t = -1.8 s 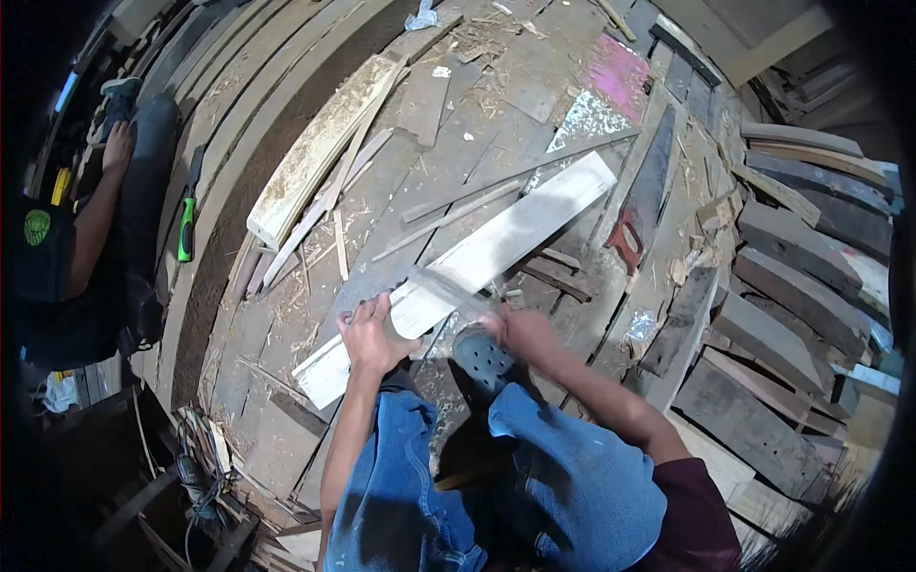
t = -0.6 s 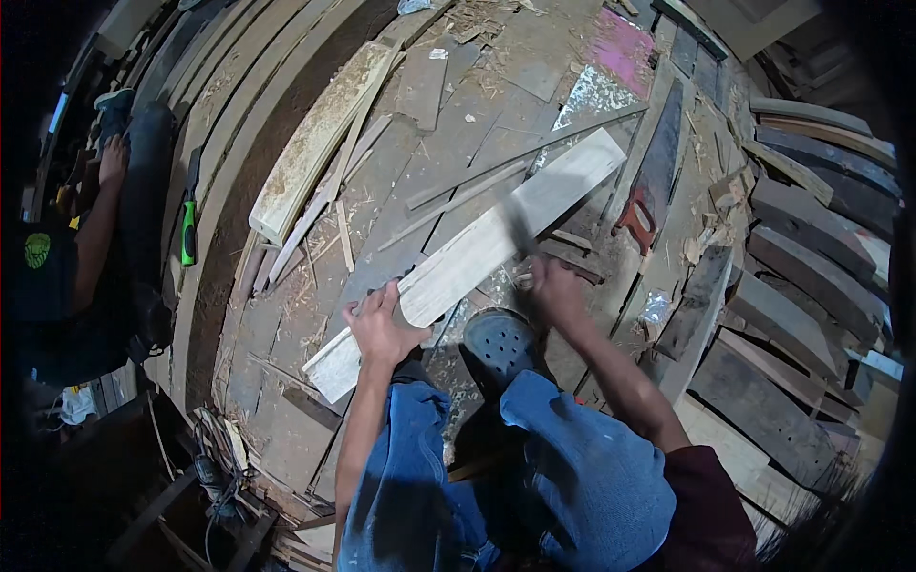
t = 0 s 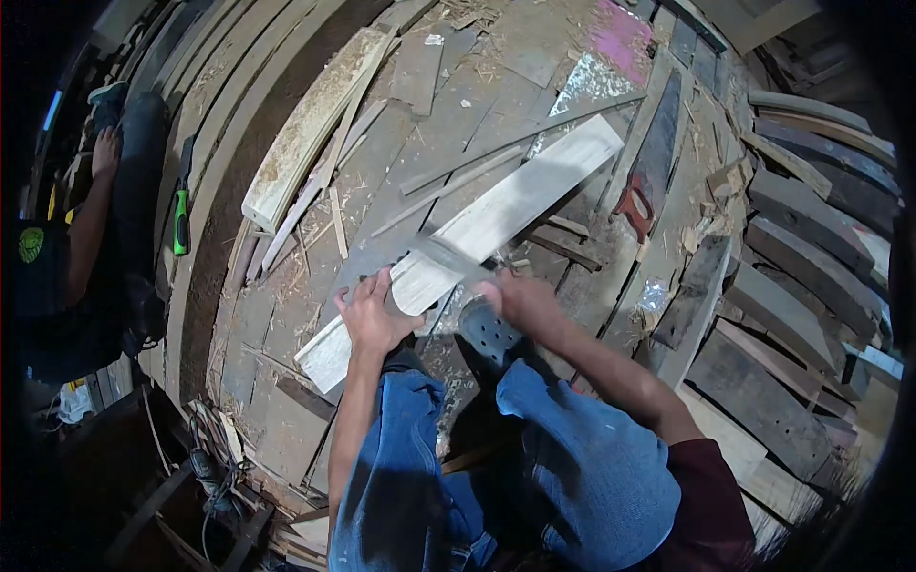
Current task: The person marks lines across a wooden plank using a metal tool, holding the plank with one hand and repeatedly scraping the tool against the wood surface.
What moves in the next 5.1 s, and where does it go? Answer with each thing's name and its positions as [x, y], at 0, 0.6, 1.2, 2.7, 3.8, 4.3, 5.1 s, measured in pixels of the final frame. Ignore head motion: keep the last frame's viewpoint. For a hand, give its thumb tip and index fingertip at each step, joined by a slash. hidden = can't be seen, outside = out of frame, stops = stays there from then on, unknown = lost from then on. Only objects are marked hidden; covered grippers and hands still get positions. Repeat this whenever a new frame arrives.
long pale wooden plank: [462, 246] [469, 242] [467, 244] [459, 248] [461, 243] [480, 244] [495, 248]
flat metal file: [455, 263] [568, 185] [595, 181] [433, 305] [572, 207] [580, 185] [567, 196]
left hand: [417, 322]/[385, 270] [418, 317]/[389, 265] [422, 317]/[392, 264] [415, 318]/[383, 268] [436, 313]/[396, 268] [425, 274]/[393, 224] [462, 306]/[442, 262]
right hand: [498, 279]/[508, 275] [575, 224]/[587, 240] [576, 228]/[583, 237] [493, 308]/[508, 302] [582, 237]/[579, 244] [565, 235]/[565, 232] [551, 250]/[551, 246]

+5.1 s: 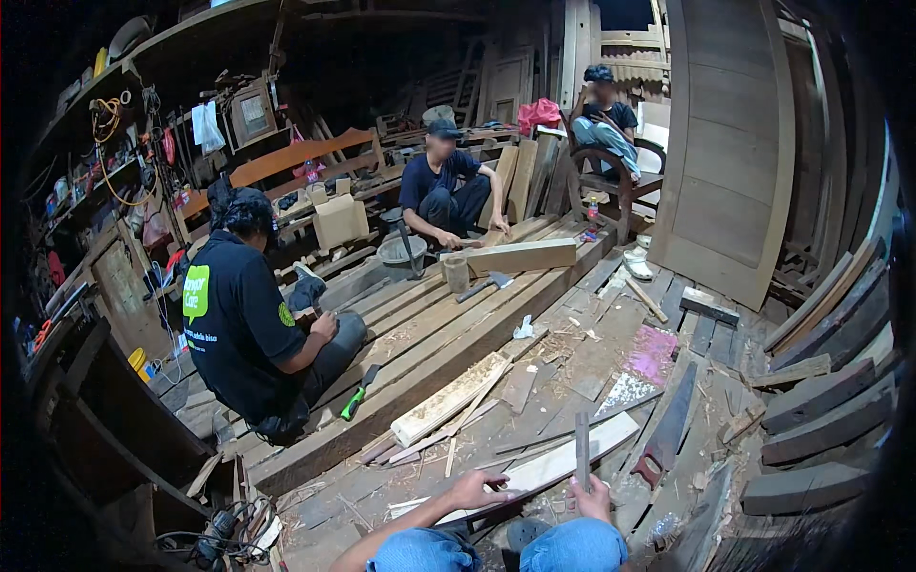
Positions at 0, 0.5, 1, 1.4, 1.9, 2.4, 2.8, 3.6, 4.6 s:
long pale wooden plank: [537, 473] [530, 474] [530, 474] [529, 473] [528, 474] [518, 484] stops
flat metal file: [582, 450] [578, 455] [573, 456] [572, 455] [574, 468] [567, 478] [562, 463] [552, 470] [537, 476]
left hand: [511, 498]/[506, 480] [510, 497]/[504, 481] [511, 498]/[506, 483] [509, 498]/[504, 483] [509, 505]/[503, 488] [472, 529]/[458, 484] [459, 532]/[455, 494] stops
right hand: [571, 480]/[573, 481] [567, 484]/[568, 484] [564, 487]/[566, 487] [564, 488]/[565, 487] [564, 497]/[582, 473] [569, 509]/[575, 482] [568, 502]/[571, 472] [562, 512]/[559, 482] [548, 518]/[545, 493]

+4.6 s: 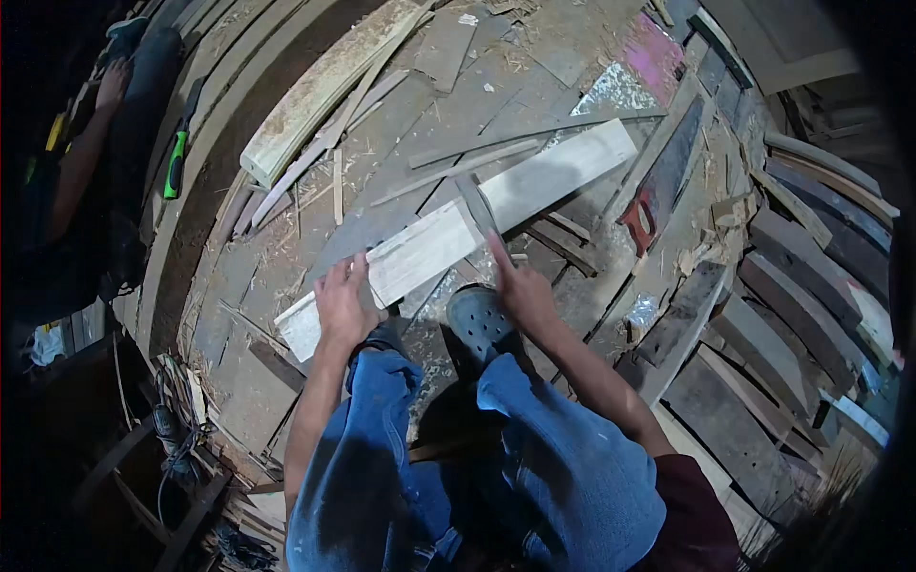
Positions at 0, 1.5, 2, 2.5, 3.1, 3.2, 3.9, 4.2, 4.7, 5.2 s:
flat metal file: [478, 210] [512, 200] [472, 211] [476, 246] [449, 250] [459, 252] [425, 251] [450, 250] [460, 204] [502, 223]
right hand: [497, 283]/[492, 243] [529, 271]/[522, 216] [497, 284]/[493, 240] [498, 306]/[491, 262] [488, 311]/[474, 265] [491, 313]/[475, 268] [476, 306]/[459, 265] [489, 306]/[482, 257] [495, 278]/[479, 227] [520, 278]/[514, 237]

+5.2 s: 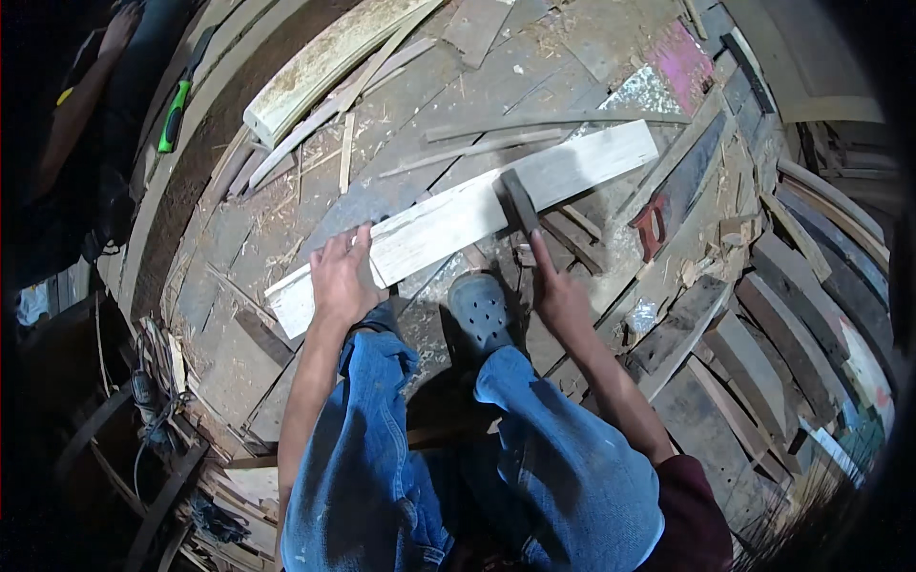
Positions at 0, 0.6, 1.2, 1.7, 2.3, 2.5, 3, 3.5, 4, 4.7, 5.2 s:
long pale wooden plank: [458, 216] [471, 206] [471, 203] [469, 205] [465, 209] [480, 205] [466, 207] [479, 203] [478, 204] [473, 208] [470, 210]
flat metal file: [522, 207] [535, 149] [547, 179] [540, 184] [435, 234] [627, 156] [541, 180] [445, 229] [458, 219] [440, 235] [451, 226]
right hand: [533, 267]/[534, 224] [561, 216]/[552, 162] [547, 248]/[558, 200] [518, 273]/[524, 220] [515, 276]/[497, 234] [588, 214]/[609, 169] [547, 259]/[560, 207] [516, 280]/[499, 246] [519, 270]/[506, 226] [515, 268]/[521, 218] [524, 272]/[517, 224]

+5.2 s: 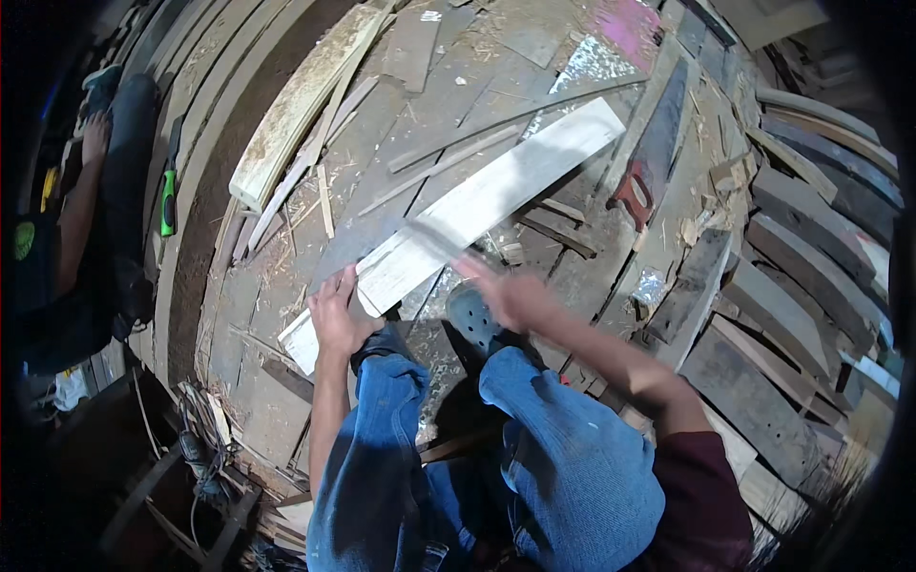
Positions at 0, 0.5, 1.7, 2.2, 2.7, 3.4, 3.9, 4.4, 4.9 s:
long pale wooden plank: [451, 226] [449, 224] [450, 228] [455, 228] [448, 229] [458, 222] [464, 221] [464, 221] [479, 209]
flat metal file: [437, 245] [547, 156] [516, 175] [561, 147] [539, 178] [467, 293] [537, 291] [562, 282] [556, 273]
left hand: [375, 327]/[349, 266] [380, 326]/[353, 265] [378, 328]/[350, 266] [383, 322]/[357, 260] [377, 325]/[353, 261] [382, 325]/[354, 261] [487, 275]/[474, 218] [467, 297]/[450, 242] [440, 300]/[430, 272]
right hand: [517, 272]/[498, 228] [546, 232]/[539, 184] [535, 241]/[530, 195] [550, 226]/[550, 170] [543, 257]/[545, 205] [521, 335]/[497, 297] [547, 346]/[563, 300] [561, 332]/[582, 291] [550, 315]/[573, 273]

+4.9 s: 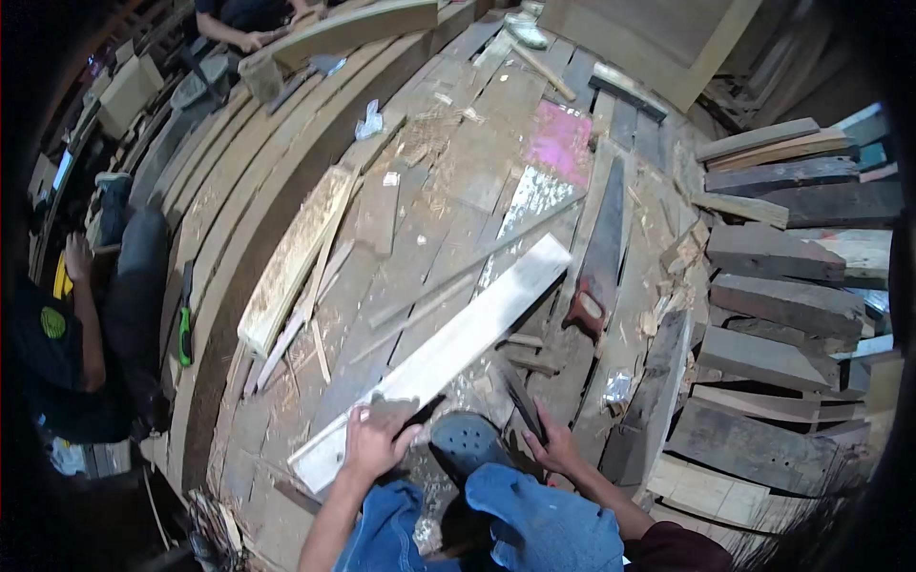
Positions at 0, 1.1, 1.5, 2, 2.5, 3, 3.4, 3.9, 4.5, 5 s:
long pale wooden plank: [444, 357] [435, 362] [442, 354] [444, 357] [428, 363] [244, 220] [475, 127] [443, 347] [436, 385] [397, 407]
flat metal file: [521, 398] [442, 375] [441, 353] [382, 345] [372, 370] [344, 225] [476, 253] [533, 353] [505, 353] [478, 353]
left hand: [421, 433]/[411, 412] [444, 442]/[446, 433] [440, 437]/[440, 432] [443, 443]/[441, 435] [442, 443]/[444, 431] [436, 378]/[392, 332] [399, 348]/[354, 305] [406, 393]/[395, 352] [388, 426]/[395, 404] [386, 419]/[372, 399]
right hand: [522, 434]/[536, 395] [462, 421]/[471, 384] [466, 407]/[475, 373] [445, 394]/[417, 351] [435, 394]/[410, 360] [334, 368]/[361, 280] [371, 304]/[444, 240] [477, 357]/[515, 328] [465, 390]/[487, 373] [484, 401]/[493, 388]

